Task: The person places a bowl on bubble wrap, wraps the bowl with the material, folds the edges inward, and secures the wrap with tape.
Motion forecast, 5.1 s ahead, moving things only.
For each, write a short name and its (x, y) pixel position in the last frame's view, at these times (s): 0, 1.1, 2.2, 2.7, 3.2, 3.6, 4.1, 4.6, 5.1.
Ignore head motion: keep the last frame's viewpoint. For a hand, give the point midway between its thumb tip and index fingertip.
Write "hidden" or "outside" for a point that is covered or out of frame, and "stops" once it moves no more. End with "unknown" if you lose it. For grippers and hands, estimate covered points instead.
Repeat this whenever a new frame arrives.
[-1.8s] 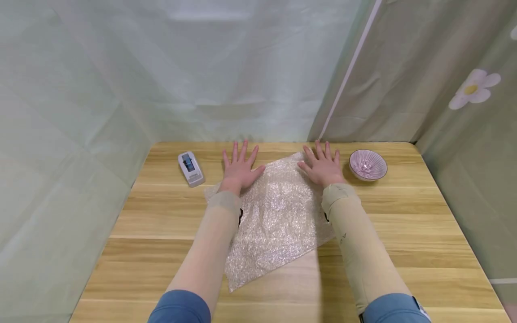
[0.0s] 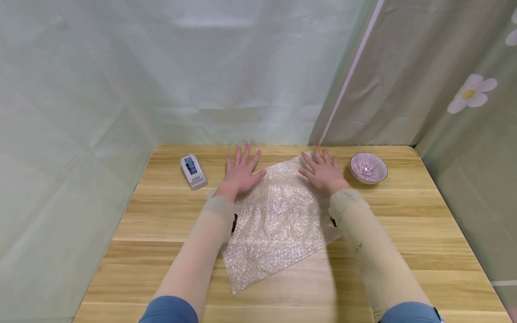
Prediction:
clear bubble wrap sheet: (276, 217) (278, 216) (284, 206) stops
left hand: (254, 160) (257, 208) (258, 211) (268, 209) (260, 212) stops
right hand: (293, 161) (297, 204) unknown

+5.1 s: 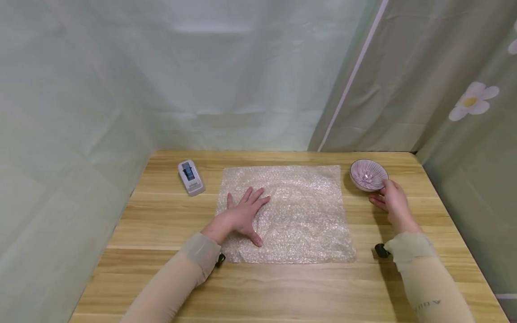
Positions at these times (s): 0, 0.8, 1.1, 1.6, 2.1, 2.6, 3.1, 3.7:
purple striped bowl: (368, 175) (369, 175) (370, 176) (370, 178) (371, 178) (369, 179) (357, 181) (325, 188)
right hand: (378, 180) (363, 185) (364, 186) (364, 187) (366, 187) (364, 188) (352, 191) (323, 199)

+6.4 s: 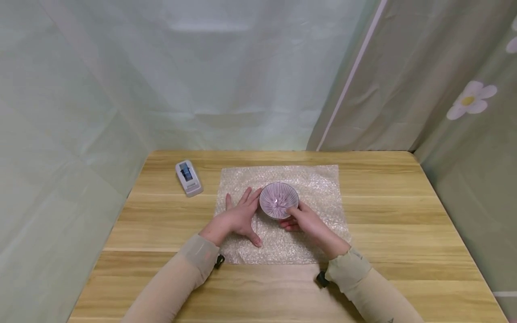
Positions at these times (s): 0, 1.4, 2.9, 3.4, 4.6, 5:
right hand: (277, 208) (289, 204) (330, 254) (334, 259) (339, 246) (336, 249)

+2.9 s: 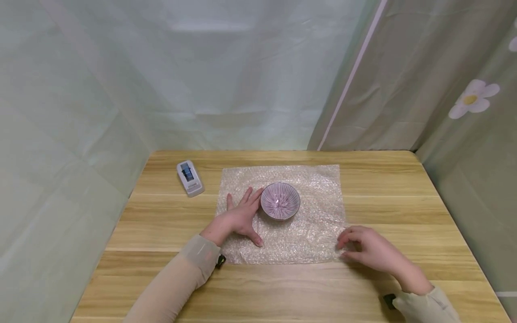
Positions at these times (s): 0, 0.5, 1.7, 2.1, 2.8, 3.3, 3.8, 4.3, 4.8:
right hand: (331, 254) (335, 259) (340, 246) (337, 249) (327, 222) (321, 219) (321, 217) (308, 210) (293, 202)

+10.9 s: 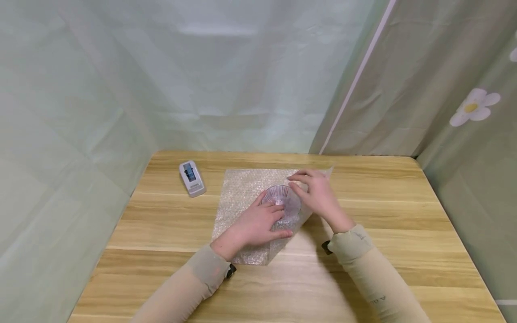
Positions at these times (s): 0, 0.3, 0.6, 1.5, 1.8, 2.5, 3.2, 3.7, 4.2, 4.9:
right hand: (282, 181) (320, 160) (323, 167) (325, 172) (326, 170) (327, 171) (327, 167) (324, 166) (320, 166) (307, 173)

